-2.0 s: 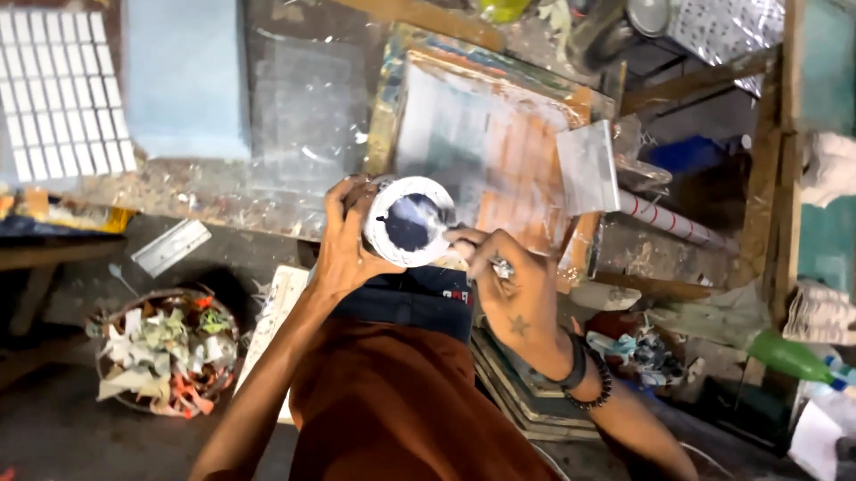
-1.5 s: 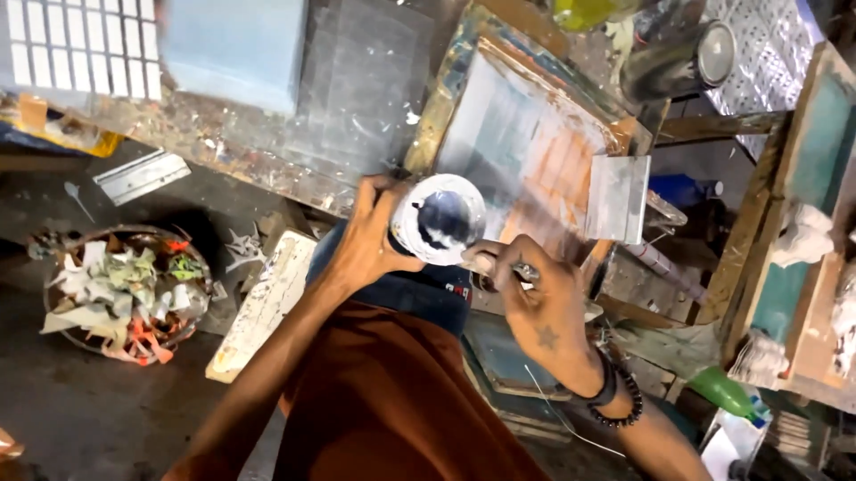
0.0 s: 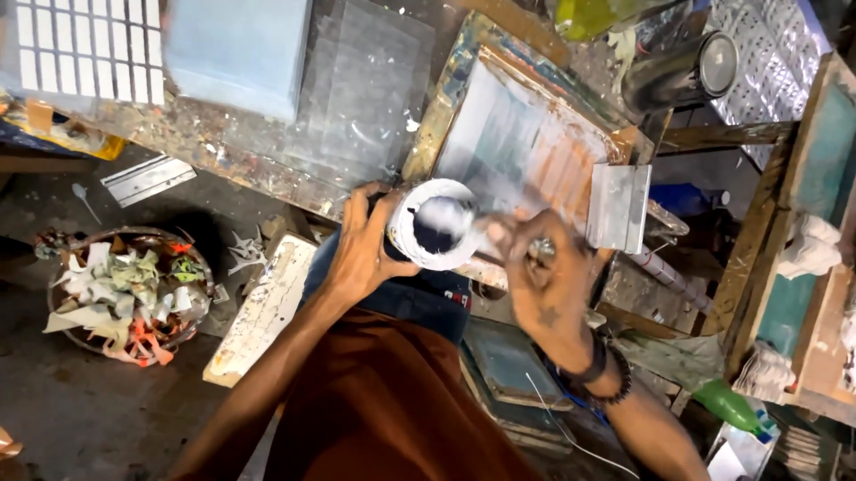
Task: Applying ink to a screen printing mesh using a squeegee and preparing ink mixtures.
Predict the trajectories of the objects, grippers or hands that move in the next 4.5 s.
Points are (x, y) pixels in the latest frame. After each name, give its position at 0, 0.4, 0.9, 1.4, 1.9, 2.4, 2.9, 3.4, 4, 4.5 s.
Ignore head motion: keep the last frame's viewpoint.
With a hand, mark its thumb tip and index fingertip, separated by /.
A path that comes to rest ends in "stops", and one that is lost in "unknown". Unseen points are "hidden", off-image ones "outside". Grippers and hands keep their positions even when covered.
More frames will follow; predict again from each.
white ink can: (433, 224) (434, 222) (435, 222) (438, 224) (434, 222) (439, 218) (479, 217) (557, 232) (570, 217) (515, 234)
ink-covered metal spatula: (484, 228) (483, 228) (487, 240) (484, 241) (502, 226) (502, 214) (537, 262) (631, 315) (629, 327) (641, 329)
left hand: (415, 264)/(404, 189) (415, 263)/(402, 187) (418, 263)/(403, 187) (416, 263)/(404, 188) (418, 263)/(406, 187) (445, 261)/(398, 177) (467, 240)/(445, 166) (528, 242)/(546, 172) (501, 232)/(582, 180) (467, 255)/(519, 190)
right hand: (501, 234)/(509, 249) (509, 249)/(513, 260) (509, 240)/(518, 253) (503, 252)/(512, 265) (514, 235)/(527, 249) (515, 216)/(505, 203) (550, 301)/(528, 294) (627, 359)/(611, 363) (625, 356)/(626, 361) (709, 404)/(703, 394)

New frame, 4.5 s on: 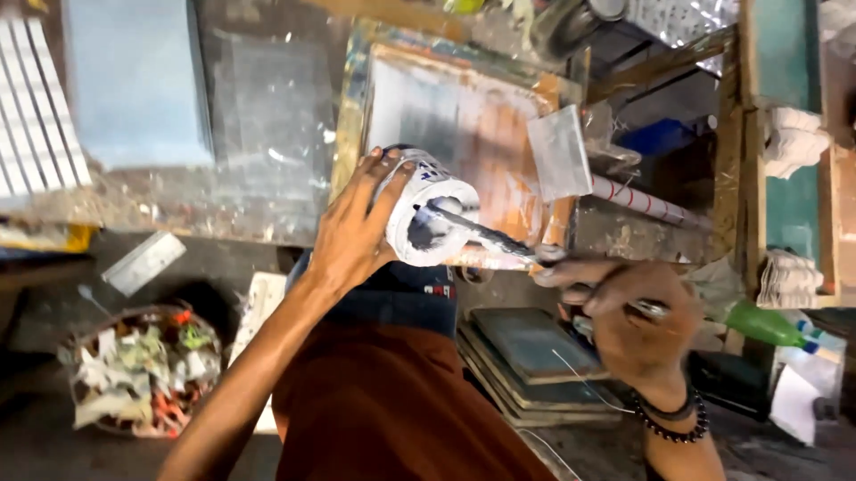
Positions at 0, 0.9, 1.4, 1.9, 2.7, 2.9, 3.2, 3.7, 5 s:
white ink can: (428, 208) (371, 230) (362, 221) (352, 215) (356, 218) (348, 221) (339, 222) (328, 214) (323, 207)
ink-covered metal spatula: (524, 251) (395, 224) (386, 186) (375, 182) (366, 169) (368, 185) (376, 180) (390, 176) (374, 196)
left hand: (398, 243)/(408, 167) (363, 271)/(345, 194) (358, 266)/(334, 189) (352, 249)/(315, 186) (367, 243)/(311, 199) (368, 240)/(314, 198) (374, 234)/(336, 203) (370, 232)/(299, 212) (348, 221)/(293, 212)
right hand: (598, 300)/(597, 294) (447, 206)/(434, 214) (436, 166)/(433, 190) (424, 155)/(398, 164) (374, 145)/(398, 136) (375, 173)/(394, 164) (393, 150)/(416, 151) (406, 159)/(427, 161) (384, 200)/(395, 200)

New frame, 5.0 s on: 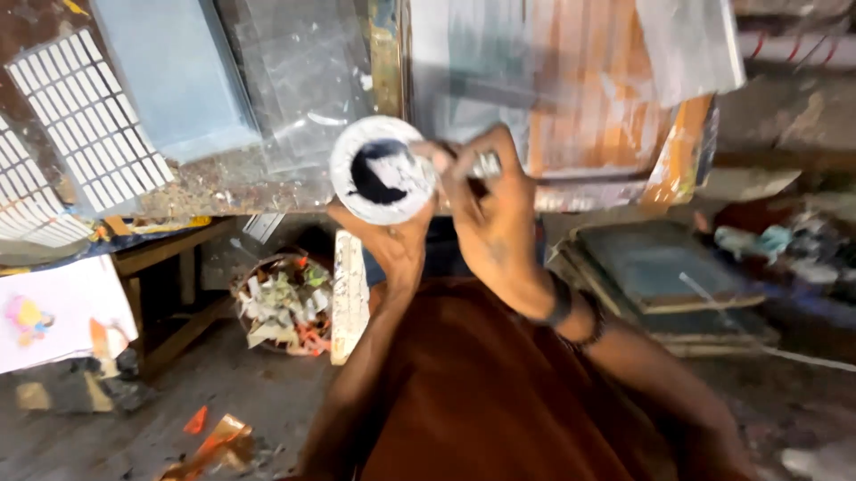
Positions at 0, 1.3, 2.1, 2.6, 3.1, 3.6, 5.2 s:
white ink can: (383, 170) (387, 158) (389, 152) (384, 153) (374, 155) (362, 145) (364, 128)
ink-covered metal spatula: (431, 168) (425, 199) (406, 194) (420, 188) (412, 152) (355, 128) (395, 108)
left hand: (411, 184)/(353, 179) (412, 206)/(333, 163) (412, 204)/(337, 161) (388, 203)/(334, 146) (407, 184)/(315, 160) (381, 197)/(309, 136) outside
right hand: (444, 171)/(456, 171) (471, 223)/(474, 235) (442, 213)/(443, 228) (477, 194)/(490, 207) (458, 122)/(462, 143) (383, 94)/(389, 101) (434, 131)/(422, 98)

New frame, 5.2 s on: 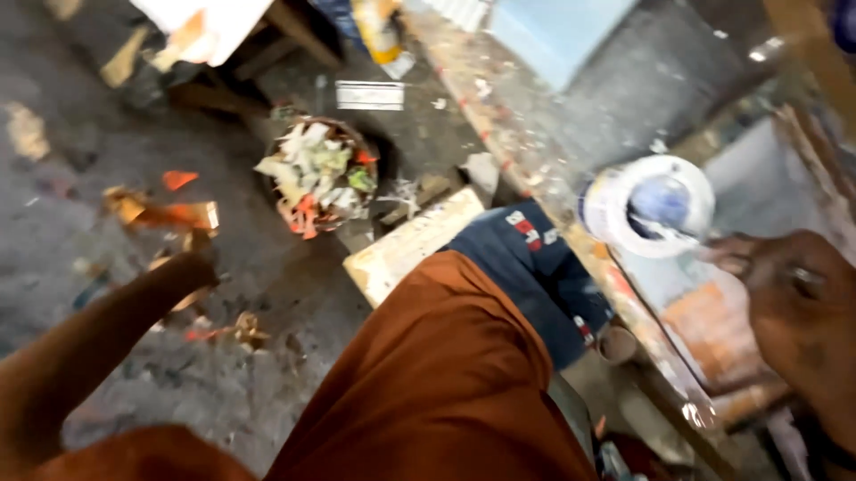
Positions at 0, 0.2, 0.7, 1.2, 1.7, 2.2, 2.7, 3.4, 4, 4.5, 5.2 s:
white ink can: (649, 206) (649, 206) (649, 206) (649, 206) (658, 217) (642, 225) (647, 244) (645, 230) (643, 235) (629, 231) (647, 241)
ink-covered metal spatula: (709, 247) (730, 264) (737, 281) (741, 244) (783, 236) (727, 207) (697, 237) (711, 212) (755, 228) (749, 241) (830, 315)
left hand: (176, 477)/(215, 408) (135, 344)/(183, 296) unknown
right hand: (724, 300)/(735, 268) (761, 307)/(766, 306) (780, 318)/(770, 318) (816, 262)/(803, 274) outside (809, 205)/(818, 213) (721, 236)/(706, 236) (752, 222)/(751, 211) (780, 230)/(802, 221) (755, 243)/(786, 235) (841, 326)/outside

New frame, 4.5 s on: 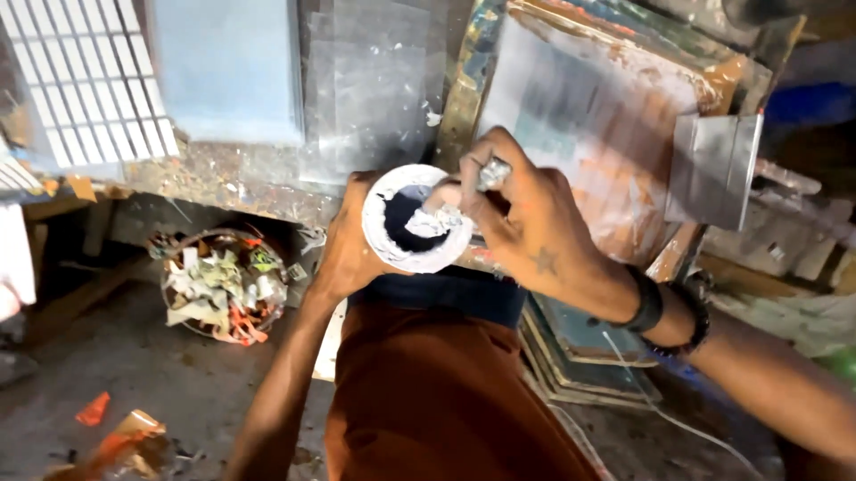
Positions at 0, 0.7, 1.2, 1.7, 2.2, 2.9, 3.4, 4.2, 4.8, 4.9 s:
white ink can: (416, 218) (415, 211) (463, 226) (483, 236) (495, 224) (504, 230) (516, 229) (452, 171) (437, 140) (435, 150)
ink-covered metal spatula: (455, 203) (537, 247) (572, 378) (593, 406) (651, 420) (597, 366) (670, 347) (542, 120) (530, 73) (531, 80)
left hand: (424, 260)/(386, 175) (435, 270)/(399, 191) (472, 272)/(437, 205) (473, 278)/(462, 228) (502, 289)/(473, 216) (506, 287)/(486, 216) (521, 287)/(501, 206) (519, 230)/(459, 136) (495, 211)/(419, 115) (495, 212)/(417, 113)
right hand: (464, 196)/(477, 175) (558, 245)/(567, 240) (605, 395)/(604, 421) (610, 416)/(627, 433) (668, 453)/(683, 457) (629, 376)/(645, 400) (699, 359)/(707, 382) (698, 102)/(752, 54) outside outside

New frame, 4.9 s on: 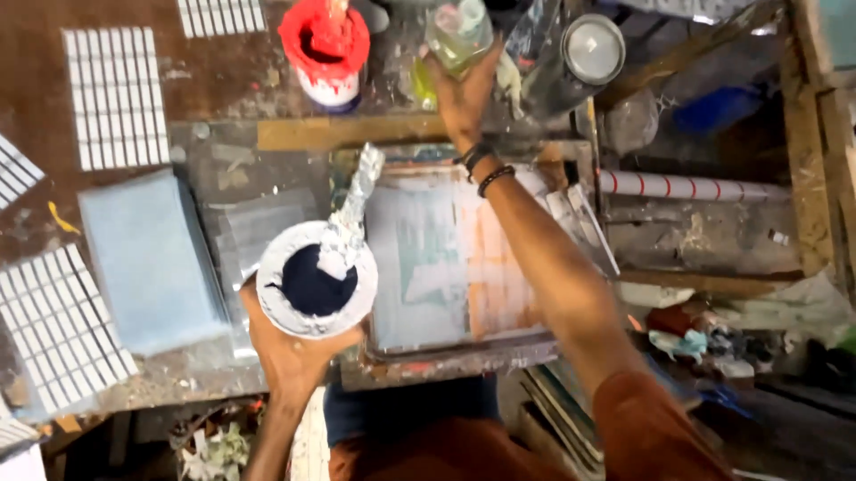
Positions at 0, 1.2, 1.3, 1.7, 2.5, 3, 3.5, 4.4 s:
white ink can: (316, 281) (475, 372) (472, 374) (473, 365) (469, 367) (467, 368) (462, 372) (451, 369)
ink-covered metal spatula: (352, 211) (541, 342) (540, 346) (543, 342) (540, 342) (535, 341) (527, 345) (518, 333)
plastic bottle of yellow liquid: (453, 48) outside outside (595, 479) outside outside outside outside
left hand: (361, 321)/(269, 271) (488, 399)/(424, 346) (488, 402)/(424, 349) (476, 397)/(426, 336) (474, 397)/(422, 337) (481, 399)/(421, 335) (480, 397)/(417, 341) (478, 403)/(407, 344)
right hand: (424, 54)/(499, 31) outside/(534, 408) outside/(532, 411) (543, 478)/(535, 414) outside/(536, 436) outside/(525, 454) outside/(529, 452) outside/(519, 438)

